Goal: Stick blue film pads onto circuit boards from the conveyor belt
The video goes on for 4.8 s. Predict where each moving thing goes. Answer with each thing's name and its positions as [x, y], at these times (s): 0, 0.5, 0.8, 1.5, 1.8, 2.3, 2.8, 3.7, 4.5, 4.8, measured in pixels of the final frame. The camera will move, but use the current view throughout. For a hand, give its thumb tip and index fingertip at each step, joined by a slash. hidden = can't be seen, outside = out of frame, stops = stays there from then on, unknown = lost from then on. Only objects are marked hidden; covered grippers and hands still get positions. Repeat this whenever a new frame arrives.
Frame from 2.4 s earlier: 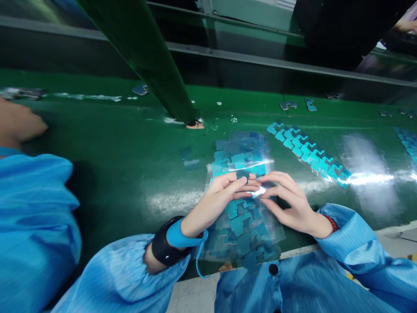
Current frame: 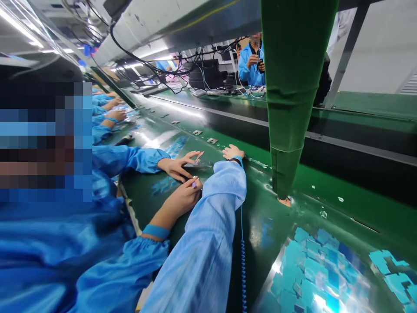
left hand: [205, 164]/[207, 157] [228, 156]/[228, 151] unknown

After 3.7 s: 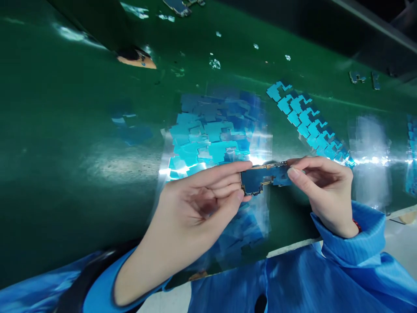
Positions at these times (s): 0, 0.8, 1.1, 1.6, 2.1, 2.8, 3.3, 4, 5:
small circuit board: [265, 175] [260, 175] [259, 175] [259, 176] [258, 175] [258, 175] [257, 174] [263, 183] [269, 186]
blue film pad: [265, 178] [259, 177] [258, 178] [258, 177] [258, 177] [258, 176] [257, 175] [263, 185] [271, 187]
left hand: [244, 192]/[254, 167] [241, 191]/[252, 166] [242, 191]/[252, 168] [245, 192]/[253, 170] [245, 193]/[251, 170] [248, 189]/[250, 169] [247, 189]/[252, 172] [254, 185]/[251, 174] [254, 187]/[253, 181]
right hand: [287, 174]/[293, 171] [284, 173]/[289, 172] [285, 172]/[289, 172] [284, 173]/[289, 173] [284, 173]/[287, 172] [282, 171]/[286, 173] [280, 175]/[283, 173] [275, 181]/[276, 179] [271, 180]/[274, 182]

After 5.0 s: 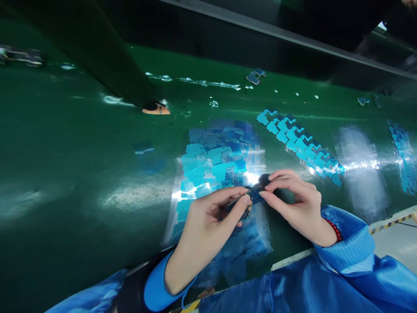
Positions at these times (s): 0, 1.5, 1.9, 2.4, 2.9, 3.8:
small circuit board: [251, 193] [346, 94] stops
blue film pad: [253, 194] [346, 94] stops
blue film pad: hidden hidden hidden [225, 194] [249, 195] [252, 192]
left hand: [251, 199]/[250, 194] [221, 177]/[226, 176] [192, 158]/[185, 177] [231, 171]/[227, 183] [253, 198]/[246, 196] [251, 193]/[247, 196]
right hand: [264, 192]/[267, 192] [307, 77]/[305, 89] [248, 231]/[234, 199] [255, 247]/[239, 232] [265, 220]/[254, 204] [266, 201]/[256, 200]

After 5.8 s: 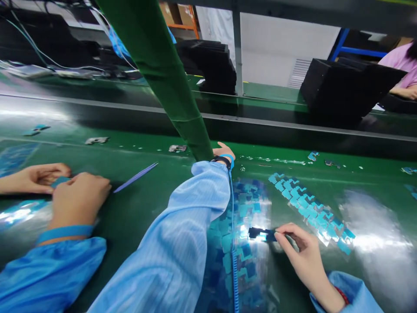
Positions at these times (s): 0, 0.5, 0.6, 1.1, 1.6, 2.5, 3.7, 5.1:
small circuit board: [213, 157] [236, 156] [240, 155] [226, 207] [215, 223] [233, 218] stops
blue film pad: [262, 234] [267, 235] [266, 235] [263, 228] [252, 228] [235, 220] stops
right hand: [276, 236]/[275, 240] [280, 235]/[279, 239] [282, 234]/[281, 235] [286, 231]/[290, 229] [278, 228]/[283, 228] [266, 231]/[268, 230] [264, 231]/[266, 231] [261, 235]/[262, 233]

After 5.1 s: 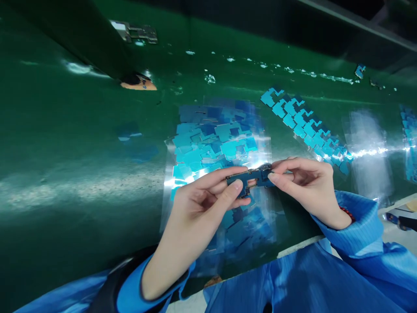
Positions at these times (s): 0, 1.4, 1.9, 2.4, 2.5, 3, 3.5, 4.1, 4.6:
small circuit board: [250, 179] hidden hidden [298, 48] [302, 45] hidden hidden hidden hidden
blue film pad: [250, 179] hidden hidden [298, 48] [302, 45] hidden hidden hidden hidden
blue film pad: hidden hidden hidden hidden hidden hidden [235, 160] [222, 166] [216, 136]
left hand: [247, 181]/[249, 171] [242, 169]/[243, 168] unknown
right hand: [270, 179]/[273, 177] [265, 180]/[264, 178] [301, 149]/[294, 142] [294, 50]/[292, 56] [294, 40]/[294, 44] [247, 197]/[236, 161] [254, 224]/[240, 199] [242, 169]/[229, 168] [251, 4]/[249, 21]

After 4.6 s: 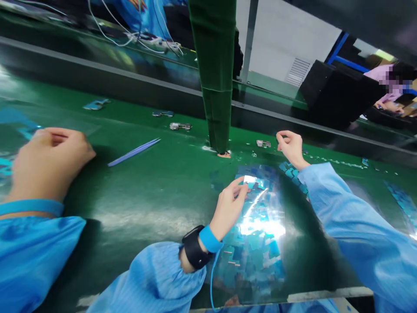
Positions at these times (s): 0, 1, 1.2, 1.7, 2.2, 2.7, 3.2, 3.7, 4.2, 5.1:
small circuit board: [264, 144] [270, 145] [268, 142] [253, 188] [258, 189] [259, 195] [265, 193] [272, 199] [272, 204] [272, 205]
blue film pad: [254, 183] hidden hidden [269, 180] [263, 187] [268, 178] [276, 184] [278, 206] [273, 205] [272, 205]
left hand: [249, 185]/[245, 177] [242, 183]/[237, 168] [244, 181]/[242, 171] [254, 188]/[253, 180] [258, 196]/[262, 191] [259, 191]/[255, 192] [264, 195]/[260, 184] [264, 204]/[269, 194] [268, 212]/[271, 196] [272, 214]/[272, 198]
right hand: [277, 136]/[275, 138] [269, 147]/[275, 142] [267, 147]/[274, 141] [271, 194]/[270, 181] [265, 187]/[262, 190] [278, 179]/[275, 174] [287, 188]/[283, 189] [290, 203]/[292, 199] [285, 205]/[287, 201] [285, 205]/[287, 202]

